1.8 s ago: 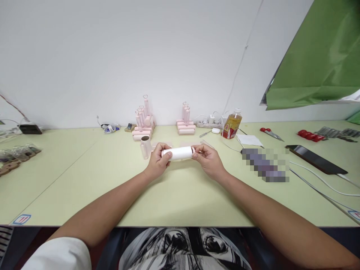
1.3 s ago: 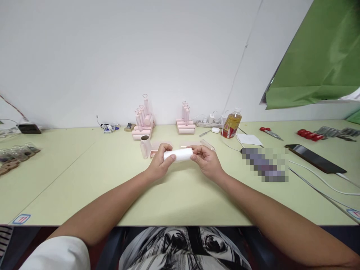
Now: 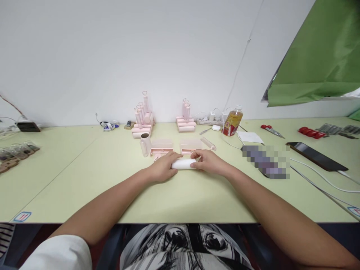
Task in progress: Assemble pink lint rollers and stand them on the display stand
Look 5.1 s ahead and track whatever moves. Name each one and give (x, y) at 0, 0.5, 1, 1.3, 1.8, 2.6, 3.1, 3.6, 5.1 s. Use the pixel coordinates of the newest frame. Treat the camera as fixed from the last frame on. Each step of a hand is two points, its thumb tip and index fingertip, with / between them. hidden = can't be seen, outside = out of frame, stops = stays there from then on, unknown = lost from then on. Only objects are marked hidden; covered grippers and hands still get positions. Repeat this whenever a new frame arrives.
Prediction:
white lint roll: (184, 164) (184, 164) (184, 164) (184, 164) (186, 168) (177, 155) (179, 157) (172, 151) (175, 151)
round pink end cap: hidden hidden hidden hidden hidden (177, 146) (180, 173) (177, 163) (182, 161)
pink roller frame: (187, 152) (187, 152) (187, 152) (187, 152) (203, 146) (208, 149) (191, 171) (204, 176) (193, 168)
left hand: (175, 171)/(184, 157) (177, 163)/(178, 145) (157, 140)/(155, 134) (160, 143)/(160, 138) (188, 172)/(184, 153) (183, 163)/(179, 153) (186, 158)/(182, 153) (178, 147)/(175, 148) (177, 144)/(180, 150)
right hand: (192, 166)/(193, 161) (202, 142)/(202, 143) (201, 149)/(203, 144) (204, 155)/(206, 154) (214, 135)/(215, 137) (215, 131)/(218, 132) (189, 149)/(190, 153) (192, 154)/(191, 156) (187, 159)/(188, 162)

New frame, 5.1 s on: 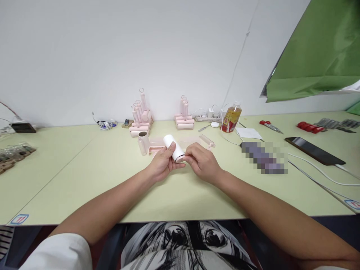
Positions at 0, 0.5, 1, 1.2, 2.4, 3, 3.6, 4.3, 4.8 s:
white lint roll: (174, 149) (174, 147) (184, 159) (184, 159) (180, 158) (181, 159) stops
pink roller frame: (191, 167) (193, 160) (195, 168) (195, 168) (188, 164) (188, 165) hidden hidden hidden
left hand: (176, 142)/(179, 148) (180, 146)/(177, 145) (192, 160)/(189, 157) (193, 161)/(191, 159) (182, 167)/(185, 156) (185, 164)/(181, 163) (184, 164)/(179, 162) (187, 167)/(181, 159) (187, 168)/(182, 159)
right hand: (185, 157)/(186, 160) (187, 152)/(190, 149) (192, 140)/(194, 144) (193, 140)/(195, 144) (187, 150)/(187, 160) (187, 156)/(194, 160) (185, 156)/(192, 161) (185, 154)/(185, 154) (186, 154)/(185, 158)

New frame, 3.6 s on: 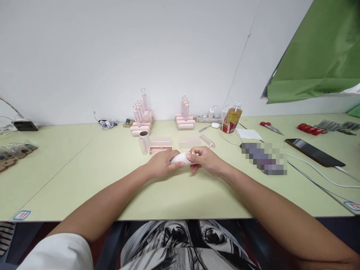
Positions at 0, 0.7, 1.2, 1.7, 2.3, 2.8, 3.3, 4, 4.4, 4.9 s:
white lint roll: (182, 159) (182, 160) (182, 160) (182, 160) (182, 160) (180, 153) (174, 147) (174, 147) (173, 146) (167, 144)
pink roller frame: hidden hidden hidden hidden hidden (186, 155) (182, 151) (182, 151) (181, 150) (175, 145)
translucent pink roller handle: (206, 140) (206, 140) (206, 140) (206, 140) (206, 140) (206, 140) (206, 139) (216, 137) (218, 131) (208, 137)
left hand: (185, 164)/(179, 162) (187, 167)/(181, 159) (188, 168)/(182, 158) (187, 168)/(182, 158) (186, 168)/(182, 159) (183, 161)/(177, 156) (181, 153)/(177, 152) (181, 153)/(177, 152) (180, 152)/(176, 152) (172, 144)/(171, 151)
right hand: (185, 156)/(193, 161) (185, 154)/(185, 154) (187, 154)/(185, 158) (187, 154)/(185, 158) (187, 154)/(185, 158) (214, 129)/(210, 134) (209, 134)/(208, 145) (215, 135)/(214, 141) (218, 132)/(221, 129) (204, 141)/(205, 136)

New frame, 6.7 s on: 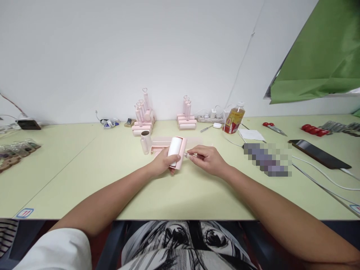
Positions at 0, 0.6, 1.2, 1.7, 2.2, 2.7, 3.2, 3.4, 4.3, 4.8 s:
white lint roll: (174, 151) (176, 153) (177, 148) (176, 147) (175, 138) (185, 139) (154, 128) (152, 128) (147, 136) (149, 134)
pink roller frame: (181, 153) (182, 155) (184, 152) (183, 157) (176, 147) (183, 147) (160, 133) (158, 132) (155, 140) (157, 140)
translucent pink roller handle: (192, 155) (192, 157) (192, 155) (188, 163) (174, 156) (178, 155) (173, 150) (173, 148) (173, 152) (173, 152)
pink heart-loop handle cap: (210, 148) (210, 148) (210, 148) (210, 148) (210, 148) (209, 145) (208, 145) (191, 152) (188, 160) (187, 161)
left hand: (182, 158)/(179, 157) (182, 160)/(180, 158) (173, 145)/(179, 157) (191, 160)/(192, 159) (184, 157)/(175, 157) (183, 156)/(174, 161) (168, 138)/(171, 142) (170, 138)/(170, 140) (177, 146)/(174, 151) (181, 149)/(177, 153)
right hand: (190, 157)/(186, 156) (189, 159)/(188, 153) (190, 153)/(192, 151) (187, 150)/(187, 153) (208, 141)/(207, 138) (207, 149)/(207, 141) (201, 146)/(206, 150) (191, 150)/(195, 153) (181, 161)/(185, 170) (182, 164)/(185, 171)

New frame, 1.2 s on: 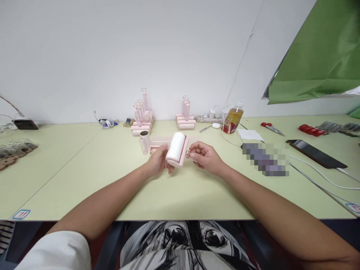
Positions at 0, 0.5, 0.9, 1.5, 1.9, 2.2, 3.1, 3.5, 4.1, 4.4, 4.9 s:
white lint roll: (176, 148) (175, 147) (175, 138) (184, 139) (153, 128) (151, 128) (147, 136) (148, 134) (183, 140) (193, 152) (191, 149)
pink roller frame: (183, 151) (182, 157) (175, 147) (182, 147) (160, 133) (158, 132) (154, 140) (156, 140) (181, 149) (189, 158) (188, 156)
translucent pink roller handle: (192, 155) (187, 163) (174, 156) (178, 155) (172, 151) (172, 148) (172, 152) (173, 152) (177, 164) (178, 171) (177, 168)
pink heart-loop handle cap: (209, 148) (209, 148) (209, 148) (209, 145) (208, 145) (190, 152) (187, 160) (187, 161) (172, 185) (165, 187) (165, 186)
left hand: (172, 145)/(178, 157) (190, 160)/(191, 159) (183, 157)/(174, 157) (183, 156)/(174, 161) (167, 138)/(171, 142) (169, 138)/(169, 140) (177, 146)/(173, 151) (180, 149)/(177, 153) (186, 164)/(179, 167) (187, 171)/(180, 172) (187, 168)/(176, 169)
right hand: (190, 153)/(191, 151) (187, 150)/(187, 153) (207, 141)/(207, 138) (207, 149)/(207, 141) (201, 146)/(205, 150) (190, 150)/(194, 153) (181, 161)/(185, 170) (181, 164)/(185, 171) (194, 150)/(193, 142) (204, 139)/(201, 136) (201, 145)/(194, 136)

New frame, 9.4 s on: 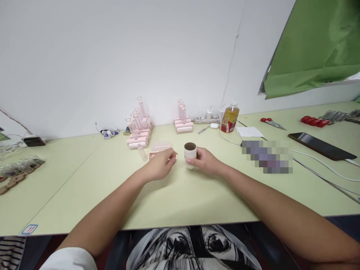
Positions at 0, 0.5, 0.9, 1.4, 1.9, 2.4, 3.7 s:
white lint roll: (190, 155) (188, 167) (188, 166) (190, 166) (192, 167) (192, 167) (189, 153)
round pink end cap: (175, 156) (176, 155) (178, 154) (181, 157) (183, 158) (183, 157) hidden
left hand: (176, 158)/(175, 161) (176, 153)/(176, 153) (177, 156)/(174, 155) (183, 165)/(181, 154) (163, 151)/(166, 145) (162, 162)/(160, 163) (180, 163)/(170, 162)
right hand: (186, 160)/(188, 158) (184, 175)/(185, 170) (183, 173)/(188, 169) (183, 170)/(185, 167) (183, 166)/(189, 165) (184, 165)/(181, 155) (194, 148)/(196, 144)

